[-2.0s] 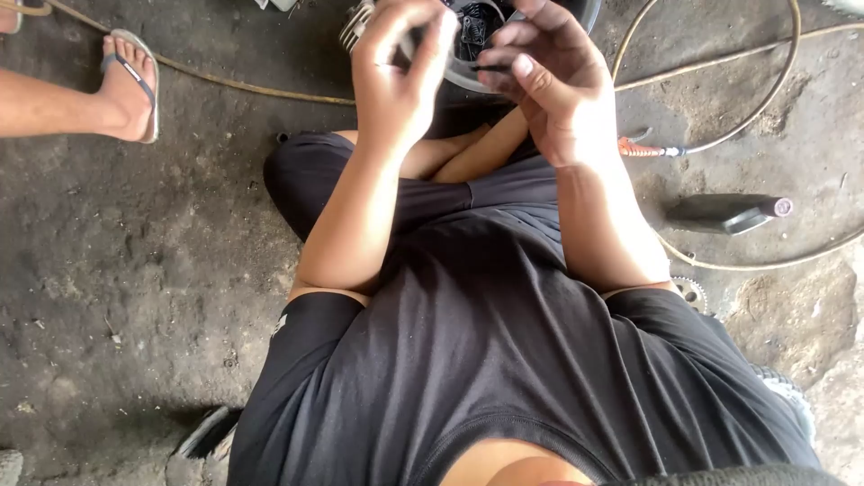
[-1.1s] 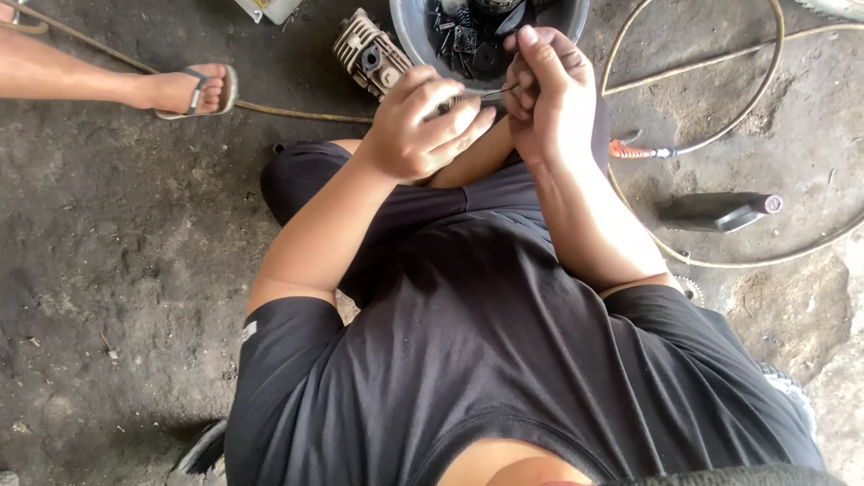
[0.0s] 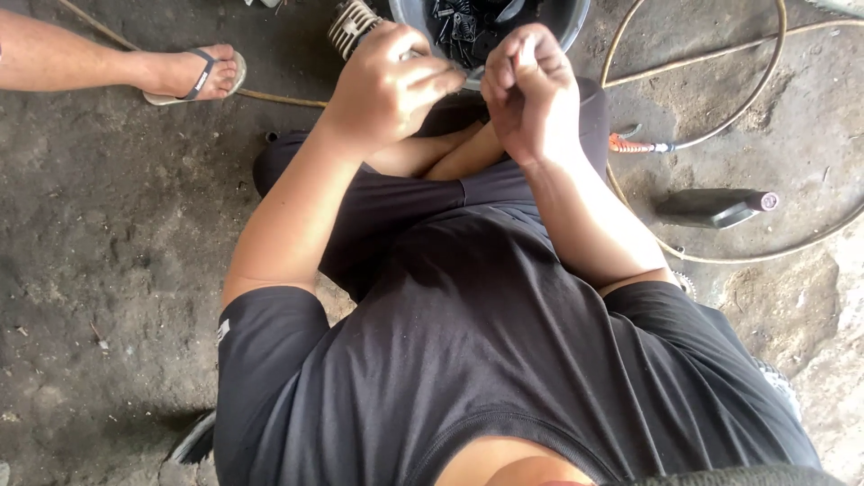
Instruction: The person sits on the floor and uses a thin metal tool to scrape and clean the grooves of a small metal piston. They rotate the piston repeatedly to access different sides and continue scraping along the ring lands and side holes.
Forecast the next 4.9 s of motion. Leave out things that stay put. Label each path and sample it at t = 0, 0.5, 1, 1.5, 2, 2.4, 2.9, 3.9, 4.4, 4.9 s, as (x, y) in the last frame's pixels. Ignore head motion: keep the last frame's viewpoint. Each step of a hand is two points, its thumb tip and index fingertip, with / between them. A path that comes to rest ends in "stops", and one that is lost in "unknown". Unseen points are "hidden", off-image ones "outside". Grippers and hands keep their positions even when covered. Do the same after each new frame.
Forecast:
small silver piston: (416, 57) (387, 62) (434, 103) (436, 116) (442, 126) (429, 111) (435, 135) (427, 118) (430, 130) (414, 143)
thin curved metal scraper: (487, 94) (487, 109) (465, 99) (468, 116) (470, 132) (470, 139) (457, 139) (452, 130) (456, 136) (440, 142)
left hand: (451, 74)/(459, 75) (331, 34)/(390, 29) (383, 50)/(456, 73) (404, 67)/(454, 82) (442, 91)/(468, 88) (464, 135)/(438, 64) (437, 109)/(449, 90) (407, 53)/(446, 94) (391, 62)/(454, 105) (364, 84)/(438, 119)
right hand: (513, 47)/(515, 57) (495, 46)/(481, 66) (472, 103)/(476, 86) (465, 116)/(442, 91) (474, 148)/(460, 92) (467, 146)/(457, 99) (470, 159)/(484, 96) (466, 124)/(465, 135) (473, 136)/(468, 142) (452, 147)/(452, 143)

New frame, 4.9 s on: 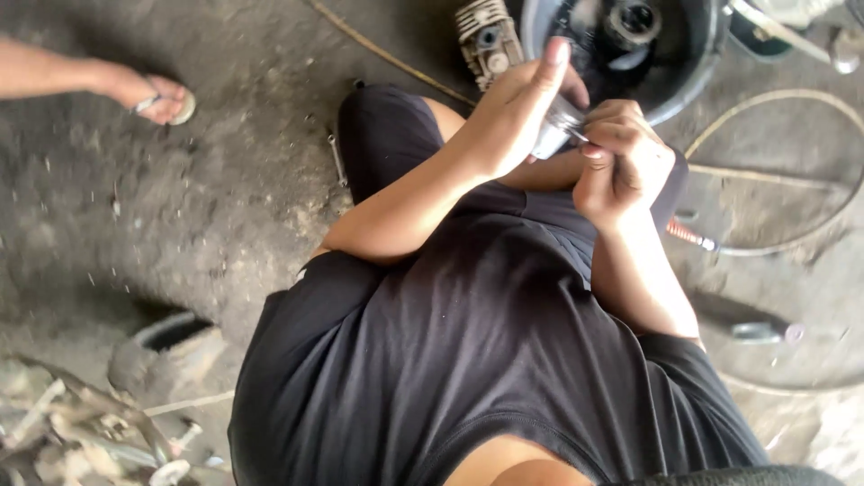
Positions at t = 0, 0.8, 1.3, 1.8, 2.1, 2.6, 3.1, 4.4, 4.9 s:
small silver piston: (556, 126) (576, 136) (597, 151) (588, 155) (586, 130) (571, 133) (584, 144) (584, 148) (575, 153)
thin curved metal scraper: (579, 135) (597, 153) (616, 165) (584, 162) (585, 150) (583, 144) (587, 147) (597, 155) (595, 162)
left hand: (555, 48)/(581, 115) (573, 62)/(599, 119) (631, 73)/(623, 140) (640, 101)/(612, 136) (620, 71)/(623, 116) (612, 61)/(604, 116) (629, 70)/(615, 131) (616, 69)/(620, 125) (621, 86)/(612, 137)
right hand: (595, 142)/(585, 142) (617, 161)/(597, 159) (633, 172)/(612, 168) (606, 155)/(592, 171) (610, 144)/(590, 160) (604, 142)/(590, 152) (610, 143)/(593, 159) (614, 151)/(600, 166) (610, 158)/(597, 174)

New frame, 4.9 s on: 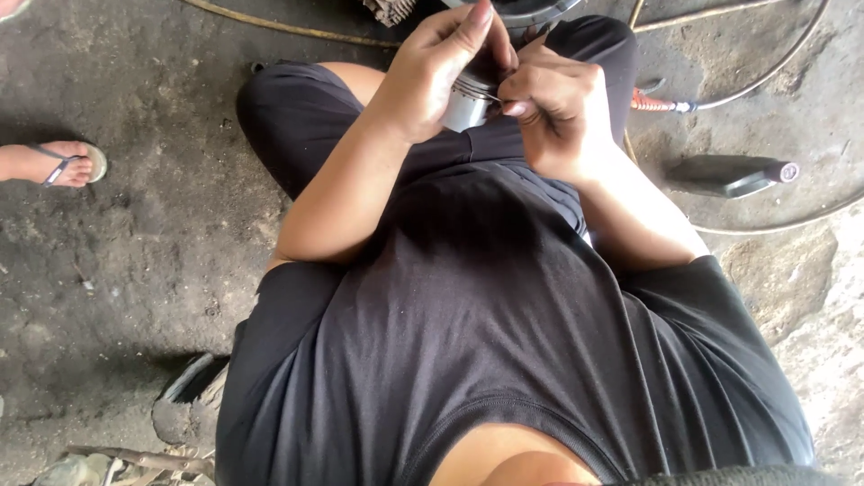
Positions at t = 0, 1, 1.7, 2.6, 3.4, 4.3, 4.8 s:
small silver piston: (470, 99) (477, 102) (471, 104) (472, 106) (461, 124) (453, 133) (438, 138)
thin curved metal scraper: (495, 100) (500, 106) (495, 108) (497, 109) (495, 124) (484, 141) (484, 139)
left hand: (485, 4)/(504, 63) (496, 9)/(495, 66) (490, 14)/(493, 74) (484, 11)/(497, 50) (471, 34)/(497, 79) (459, 59)/(514, 56) (459, 96)/(502, 60)
right hand: (507, 93)/(506, 109) (512, 91)/(508, 109) (499, 97)/(504, 113) (505, 96)/(504, 114) (506, 124)/(504, 131) (494, 127)/(495, 144) (497, 140)/(500, 151)

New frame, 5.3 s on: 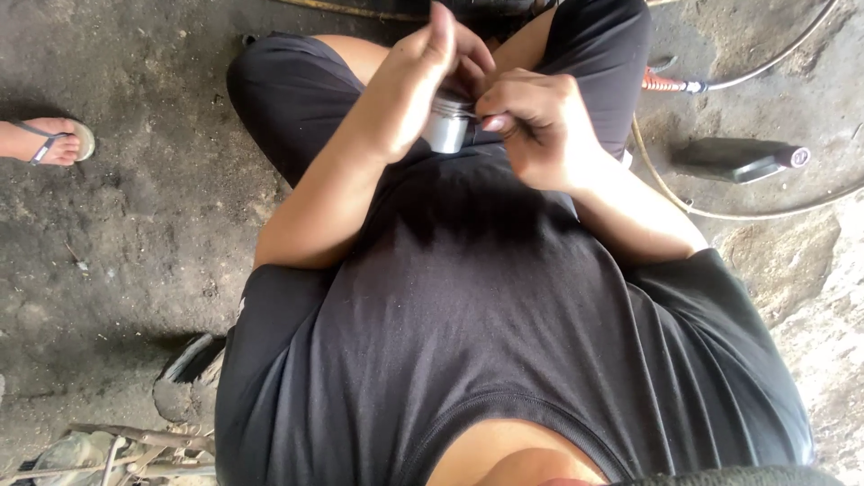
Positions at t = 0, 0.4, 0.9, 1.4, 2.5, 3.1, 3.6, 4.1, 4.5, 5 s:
small silver piston: (448, 121) (441, 126) (445, 132) (432, 117) (449, 141) (456, 138) (454, 152) (451, 146) (457, 123) (463, 94)
thin curved metal scraper: (473, 117) (484, 131) (469, 139) (487, 128) (486, 148) (464, 136) (471, 153) (486, 148) (501, 125) (473, 94)
left hand: (437, 11)/(491, 74) (459, 32)/(482, 48) (480, 51)/(482, 65) outside/(475, 58) (468, 14)/(464, 73) (474, 42)/(466, 106) (440, 46)/(463, 115) (430, 38)/(463, 104) (442, 13)/(423, 66) outside/(473, 57)
right hand: (484, 102)/(485, 126) (495, 136)/(495, 137) (479, 121)/(482, 145) (505, 132)/(504, 141) (501, 145)/(496, 155) (482, 118)/(476, 139) (478, 138)/(487, 160) (497, 149)/(499, 154) (516, 137)/(517, 136) (491, 101)/(479, 97)

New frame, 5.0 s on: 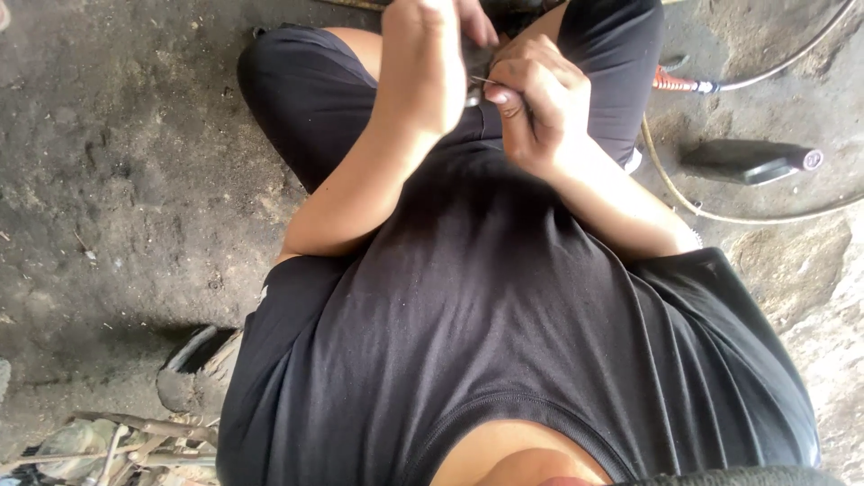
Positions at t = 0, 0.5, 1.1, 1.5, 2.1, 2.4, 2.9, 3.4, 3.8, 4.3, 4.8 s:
small silver piston: (473, 81) (492, 94) (483, 119) (483, 135) (457, 118) (461, 109) (471, 119) (340, 184) (455, 139) (463, 139) (452, 152)
thin curved metal scraper: (482, 81) (513, 81) (506, 107) (522, 127) (519, 125) (508, 104) (511, 115) (510, 136) (510, 153) stops
left hand: outside/(483, 45) (550, 168)/(525, 53) (519, 141)/(506, 83) (512, 200)/(488, 110) (496, 177)/(472, 93) (503, 164)/(477, 78) (499, 180)/(470, 92) (352, 282)/(282, 160) (470, 225)/(437, 122) (488, 219)/(454, 120) (444, 234)/(435, 119)
right hand: (500, 88)/(488, 85) (527, 86)/(519, 78) (543, 81)/(521, 105) (543, 117)/(525, 123) (538, 139)/(525, 114) (543, 103)/(524, 104) (525, 131)/(516, 104) (558, 57)/(537, 55) (519, 172)/(512, 129) (523, 163)/(515, 131) (518, 153)/(506, 135)

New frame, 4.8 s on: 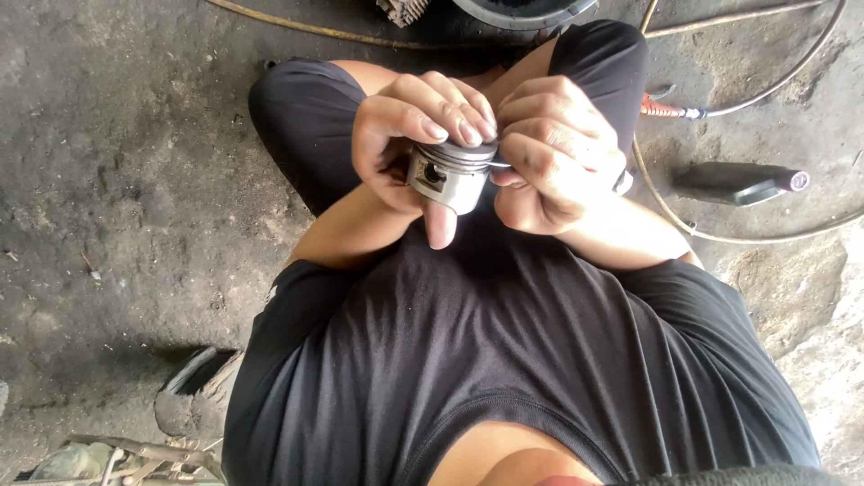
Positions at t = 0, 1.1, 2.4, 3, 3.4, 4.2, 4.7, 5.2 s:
small silver piston: (450, 169) (420, 143) (462, 108) (453, 138) (412, 147) (372, 89) (466, 86) (461, 57)
thin curved metal scraper: (499, 166) (516, 145) (508, 117) (502, 144) (529, 123) (504, 94) (528, 95) (552, 98)
left hand: (443, 245)/(434, 139) (343, 195)/(407, 88) (491, 166)/(470, 89) (486, 191)/(463, 121) (388, 214)/(376, 125) (270, 98)/(350, 30) (396, 134)/(448, 22) (497, 112)/(442, 1)
right hand: (509, 169)/(499, 154) (418, 224)/(477, 93) (534, 94)/(506, 111) (540, 114)/(509, 140) (549, 124)/(512, 121) (526, 103)/(495, 93) (443, 146)/(493, 55) (577, 108)/(534, 86)

